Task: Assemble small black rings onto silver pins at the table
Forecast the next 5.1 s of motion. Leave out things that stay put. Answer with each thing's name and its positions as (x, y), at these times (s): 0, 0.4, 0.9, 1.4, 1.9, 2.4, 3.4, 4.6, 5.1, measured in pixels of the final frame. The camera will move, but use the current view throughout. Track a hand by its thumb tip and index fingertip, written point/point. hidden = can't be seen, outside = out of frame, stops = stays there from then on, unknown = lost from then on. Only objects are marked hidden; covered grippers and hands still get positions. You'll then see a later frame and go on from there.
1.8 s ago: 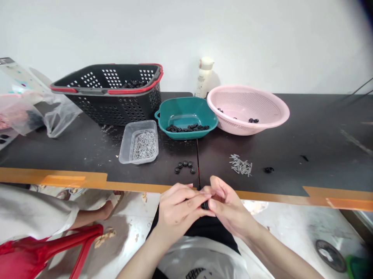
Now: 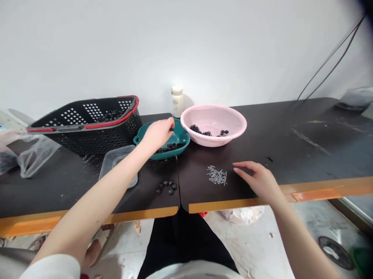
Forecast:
small black ring: hidden hidden (184, 201) (178, 211) (179, 214) (181, 213) (185, 210) (183, 215) (178, 219)
silver pin: hidden hidden (206, 169) (178, 206) (179, 212) (182, 211) (188, 208) hidden hidden
black ring with bracket: (233, 178) (233, 178) (233, 178) (233, 178) (233, 178) (233, 178) (193, 206) (183, 214) (178, 220)
left hand: (172, 134)/(174, 129) (180, 191)/(182, 187) (187, 206)/(187, 199) (186, 213)/(178, 209) (187, 216)/(179, 216) (183, 214)/(188, 209) (190, 214)/(184, 204) (195, 226)/(177, 218) (199, 233)/(177, 213)
right hand: (236, 168)/(233, 166) (214, 166)/(214, 167) (206, 170)/(203, 167) (181, 208)/(179, 211) (183, 214)/(179, 219) (235, 176)/(235, 168) (198, 211)/(202, 196) (190, 220)/(193, 213) (185, 224)/(187, 214)

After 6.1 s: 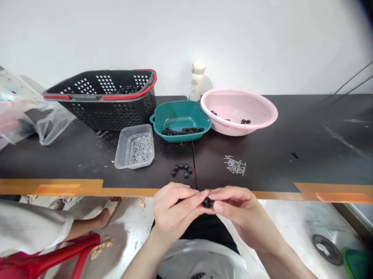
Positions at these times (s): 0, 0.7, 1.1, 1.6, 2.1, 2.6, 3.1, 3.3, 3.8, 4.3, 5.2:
small black ring: (205, 202) (205, 209) (206, 201) (211, 211) (208, 196) hidden hidden hidden hidden (204, 191) (203, 193)
black ring with bracket: (208, 202) (208, 209) (210, 200) (214, 211) (210, 195) (206, 192) (203, 196) (203, 194) (204, 190) (208, 193) (207, 193)
left hand: (210, 204)/(208, 193) (213, 212)/(209, 200) (209, 203)/(208, 194) (218, 216)/(213, 201) (210, 200)/(210, 191) (206, 192)/(200, 205) (209, 195)/(204, 200) (201, 190)/(204, 201) (199, 188)/(205, 204) (197, 176)/(199, 204) (195, 179)/(203, 210)
right hand: (212, 208)/(212, 196) (209, 212)/(205, 219) (213, 207)/(208, 196) (215, 218)/(210, 214) (211, 201)/(206, 200) (210, 198)/(205, 194) (202, 186)/(221, 200) (204, 184)/(217, 202) (204, 184)/(215, 203) (206, 183)/(220, 203) (211, 195)/(207, 193)

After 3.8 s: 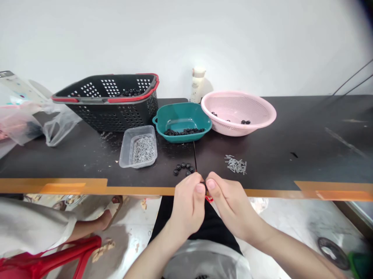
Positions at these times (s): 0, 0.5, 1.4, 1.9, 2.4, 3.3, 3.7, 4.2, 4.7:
small black ring: hidden (205, 187) (205, 189) (206, 192) (206, 191) (208, 198) (208, 201) stops
black ring with bracket: (205, 186) (209, 189) (209, 189) (210, 193) (210, 191) (211, 198) (213, 201) stops
left hand: (201, 183)/(206, 200) (198, 173)/(200, 200) (197, 175)/(204, 206) (197, 177)/(205, 212) (196, 177)/(206, 212) (198, 180)/(201, 221) (201, 187)/(205, 228) (205, 194)/(205, 225) (203, 193)/(205, 224)
right hand: (205, 180)/(216, 199) (207, 178)/(221, 198) (212, 190)/(209, 189) (216, 197)/(205, 186) (218, 194)/(207, 184) (210, 200)/(206, 189) (214, 201)/(213, 193) (222, 209)/(215, 206) (215, 211)/(217, 203)

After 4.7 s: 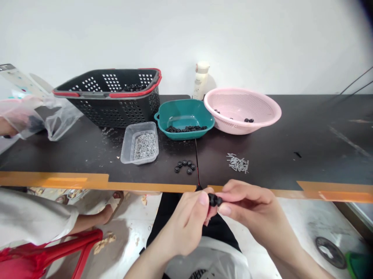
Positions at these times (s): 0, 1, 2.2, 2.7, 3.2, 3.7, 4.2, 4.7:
small black ring: (212, 200) (210, 199) (208, 191) (210, 190) (208, 199) (203, 189) (204, 193) (206, 202)
black ring with bracket: (216, 201) (212, 201) (210, 192) (213, 189) (211, 199) (206, 189) (207, 193) (208, 201)
left hand: (205, 190)/(207, 222) (202, 184)/(202, 219) (205, 180)/(203, 220) (216, 197)/(219, 182) (213, 203)/(213, 189) (208, 191)/(208, 184) (211, 200)/(210, 186) (211, 200)/(217, 190)
right hand: (217, 209)/(220, 200) (214, 209)/(207, 188) (208, 201)/(203, 192) (218, 185)/(207, 198) (213, 198)/(206, 209) (207, 185)/(205, 194) (209, 189)/(200, 196) (208, 196)/(203, 204)

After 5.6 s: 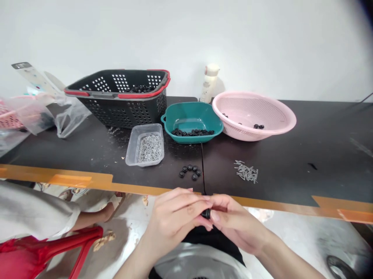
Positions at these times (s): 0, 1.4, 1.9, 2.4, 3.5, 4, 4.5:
small black ring: (205, 213) (188, 182) (188, 182) (188, 182) (188, 182) (188, 182) hidden
black ring with bracket: (207, 213) (189, 182) (189, 182) (189, 182) (189, 182) (189, 182) hidden
pink plastic colander: (254, 115) (254, 115) (254, 115) (264, 112) (268, 115) (277, 117) (270, 114)
handful of black plastic parts: hidden hidden hidden (242, 122) (257, 136) (251, 137) (251, 132)
right hand: (210, 218)/(200, 214) (195, 168)/(192, 162) (208, 170)/(201, 166) (252, 138)/(244, 139) (224, 126)/(226, 125) (256, 130)/(257, 129) unknown

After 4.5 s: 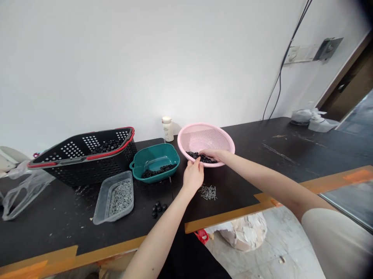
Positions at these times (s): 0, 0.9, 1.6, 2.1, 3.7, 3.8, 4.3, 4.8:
handful of black plastic parts: (205, 158) (202, 151) (201, 140) (204, 161) (214, 179) stops
left hand: (201, 163)/(199, 158) (200, 160)/(197, 153) (202, 148)/(206, 151) (207, 152)/(212, 150) (203, 166)/(200, 162) (204, 168)/(200, 162) (207, 173)/(205, 166) (203, 172)/(202, 166)

